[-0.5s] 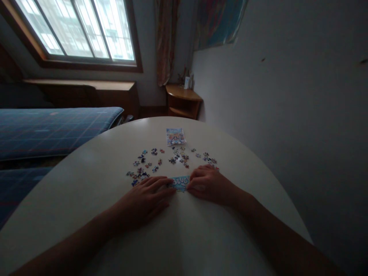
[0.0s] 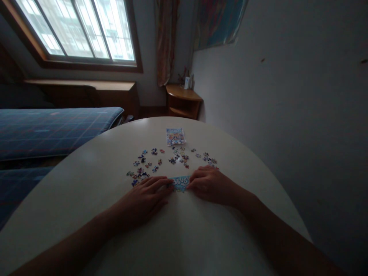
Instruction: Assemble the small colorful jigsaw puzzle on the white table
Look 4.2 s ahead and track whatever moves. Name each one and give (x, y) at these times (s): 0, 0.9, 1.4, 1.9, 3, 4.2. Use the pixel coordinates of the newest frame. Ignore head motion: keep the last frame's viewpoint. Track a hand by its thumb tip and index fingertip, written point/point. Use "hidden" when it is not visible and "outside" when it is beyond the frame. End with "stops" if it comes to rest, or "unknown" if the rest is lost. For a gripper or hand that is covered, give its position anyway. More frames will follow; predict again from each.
pale blue jigsaw piece: (198, 156) (198, 156) (198, 156) (198, 156) hidden (196, 172)
left hand: (165, 199)/(176, 189) (155, 183)/(160, 177) (156, 183)/(160, 181) (156, 184)/(160, 181) (156, 184)/(160, 181) (161, 196)/(169, 194)
right hand: (193, 189)/(188, 191) (216, 167)/(213, 167) (217, 165)/(215, 165) (212, 164)/(208, 162) (200, 167)/(198, 161) (197, 174)/(196, 171)

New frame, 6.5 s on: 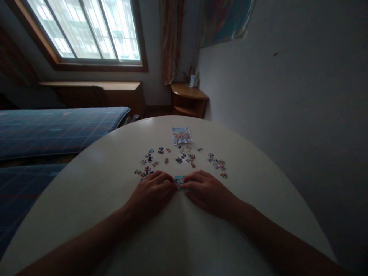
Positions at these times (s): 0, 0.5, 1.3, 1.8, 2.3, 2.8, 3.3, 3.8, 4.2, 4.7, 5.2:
green and brown jigsaw piece: (138, 172) (138, 172) (138, 172) (138, 171) (138, 170) (137, 169) (140, 173) (175, 192) stops
left hand: (174, 189)/(176, 190) (171, 187)/(176, 188) (170, 190)/(175, 189) (149, 177)/(151, 176) (142, 179)/(141, 177) (135, 171)/(138, 168) (140, 171)/(144, 173) (170, 190)/(170, 194) (174, 190)/(175, 192) stops
right hand: (188, 193)/(179, 189) (187, 197)/(178, 189) (210, 171)/(207, 169) (212, 165)/(209, 161) (212, 165)/(208, 160) (212, 165)/(208, 161) (212, 165)/(208, 160) (211, 165)/(208, 160) (194, 190)/(186, 181) (191, 206)/(179, 194) (191, 209)/(179, 194)

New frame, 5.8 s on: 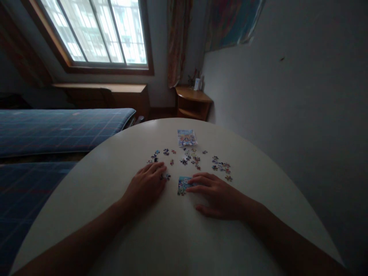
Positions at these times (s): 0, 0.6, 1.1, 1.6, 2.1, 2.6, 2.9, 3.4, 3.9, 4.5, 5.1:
dark blue jigsaw piece: (148, 178) (148, 178) (148, 178) (148, 178) (148, 178) (148, 178) (147, 178) (147, 182) (158, 185) (154, 179) hidden
left hand: (163, 177)/(167, 168) (151, 170)/(154, 164) (152, 168)/(156, 165) (155, 168)/(156, 156) (145, 165)/(150, 156) (145, 165)/(149, 162) (146, 177)/(146, 175) (144, 185)/(149, 181) (154, 188)/(161, 188) (155, 180)/(157, 175) (161, 179)/(164, 175)

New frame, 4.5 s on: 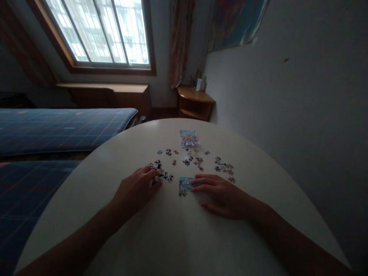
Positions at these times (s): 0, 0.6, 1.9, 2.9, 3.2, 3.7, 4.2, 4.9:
pink and orange jigsaw piece: (176, 152) (176, 152) (176, 152) (176, 152) (176, 152) (176, 152) (176, 153) (194, 178)
left hand: (158, 181)/(159, 176) (164, 180)/(167, 176) (164, 172)/(166, 168) (177, 196)/(186, 192) (178, 195)/(184, 191) stops
right hand: (203, 206)/(191, 193) (203, 206)/(191, 193) (203, 203)/(192, 188) (209, 176)/(211, 162) (210, 174)/(210, 161) (183, 154)/(183, 152) (176, 153)/(178, 153) (194, 178)/(195, 176)

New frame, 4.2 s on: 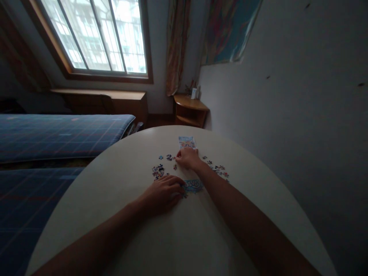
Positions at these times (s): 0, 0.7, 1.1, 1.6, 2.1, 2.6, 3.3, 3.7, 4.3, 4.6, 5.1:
pink and orange jigsaw piece: (176, 158) (194, 180) (196, 193) stops
right hand: (176, 158)/(178, 158) (194, 180)/(195, 178) (199, 195)/(199, 194) (198, 196)/(195, 195) (200, 198)/(196, 196) (208, 187)/(204, 186) (217, 171)/(215, 169) (217, 171)/(215, 169) (217, 172)/(215, 169) (217, 172)/(215, 169) (205, 164)/(204, 164)

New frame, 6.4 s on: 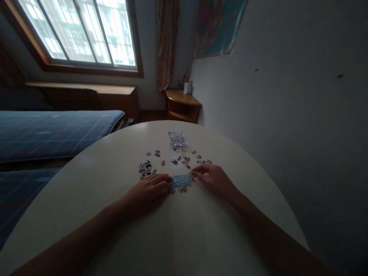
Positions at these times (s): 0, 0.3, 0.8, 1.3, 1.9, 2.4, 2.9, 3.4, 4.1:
light multicolored jigsaw piece: (193, 173) (193, 179) (193, 183) stops
right hand: (193, 172)/(191, 172) (195, 180)/(192, 180) (195, 182)/(192, 182) (194, 184)/(191, 184) (217, 169)/(217, 169) (215, 168)/(215, 169) (213, 165)/(212, 165) (210, 167)/(209, 167) (204, 169)/(202, 161)

